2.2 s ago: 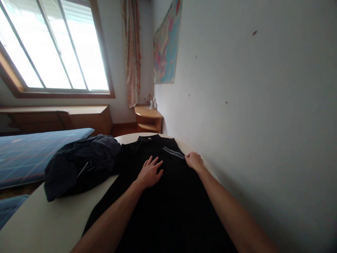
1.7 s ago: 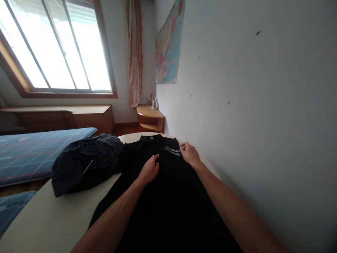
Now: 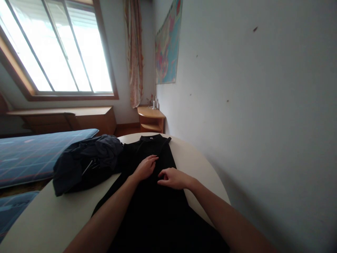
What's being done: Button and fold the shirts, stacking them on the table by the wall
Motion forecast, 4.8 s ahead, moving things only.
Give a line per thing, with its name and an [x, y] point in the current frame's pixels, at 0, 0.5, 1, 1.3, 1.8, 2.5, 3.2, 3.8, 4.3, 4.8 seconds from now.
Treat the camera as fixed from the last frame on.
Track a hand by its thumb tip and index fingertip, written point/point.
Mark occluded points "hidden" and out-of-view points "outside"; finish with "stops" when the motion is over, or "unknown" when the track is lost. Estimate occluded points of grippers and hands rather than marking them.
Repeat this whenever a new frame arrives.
black collared shirt: [156, 190] [154, 184] [152, 184] [152, 182] [153, 182] [155, 181] [155, 181] [153, 186] [153, 188] [153, 189]
left hand: [155, 162]/[159, 158] [158, 163]/[160, 159] [158, 163]/[161, 158] [157, 163]/[161, 158] [157, 162]/[160, 157] [158, 161]/[160, 154] [160, 156]/[165, 153] [173, 199]/[179, 191] [175, 217]/[182, 206] outside/[199, 244]
right hand: [159, 182]/[158, 180] [171, 147]/[172, 148] [168, 137]/[171, 136] [164, 134]/[165, 133] [161, 140]/[161, 139] [160, 160]/[162, 152] [167, 158]/[165, 151] [170, 168]/[167, 159] [175, 172]/[172, 164] [175, 169]/[172, 164]

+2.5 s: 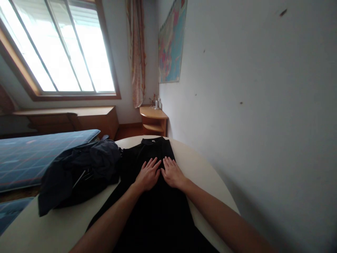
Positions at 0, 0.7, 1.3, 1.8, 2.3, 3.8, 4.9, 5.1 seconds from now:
black collared shirt: [155, 194] [156, 193] [153, 202] [152, 205] [151, 208] [159, 208] [167, 205] [170, 204]
left hand: [159, 170]/[161, 161] [162, 165]/[167, 161] [175, 222]/[183, 212] [178, 250]/[187, 235] outside outside outside outside/[219, 235]
right hand: [161, 168]/[164, 159] [169, 166]/[167, 158] [172, 180]/[169, 168] [178, 185]/[175, 175] [178, 181]/[175, 174] [173, 167]/[170, 165] [180, 166]/[180, 157] [184, 165]/[183, 157]

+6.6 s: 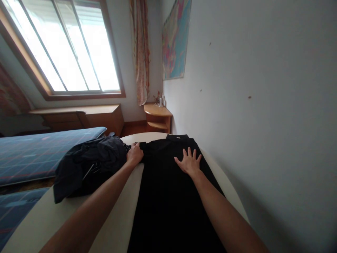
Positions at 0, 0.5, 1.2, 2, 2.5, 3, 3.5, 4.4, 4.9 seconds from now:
left hand: [140, 150]/[140, 144] [156, 164]/[166, 156] [149, 168]/[153, 160] [149, 165]/[153, 162] [146, 164]/[151, 161] [147, 163]/[149, 163] [143, 161]/[144, 164] [147, 165]/[150, 164] [151, 169]/[156, 164]
right hand: [175, 157]/[184, 150] [177, 154]/[181, 150] [172, 152]/[167, 151] [158, 142]/[156, 138] [158, 142]/[158, 139] [152, 148]/[153, 143] [152, 145]/[154, 140] [151, 147]/[153, 144] [154, 155]/[153, 145]

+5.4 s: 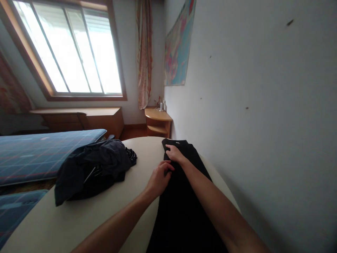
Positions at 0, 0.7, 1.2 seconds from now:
black collared shirt: [184, 193] [188, 199] [178, 200]
left hand: [169, 174]/[174, 171] [180, 196]/[178, 179] [164, 203]/[165, 190]
right hand: [167, 152]/[164, 145] [178, 174]/[175, 164] [171, 168]/[170, 160]

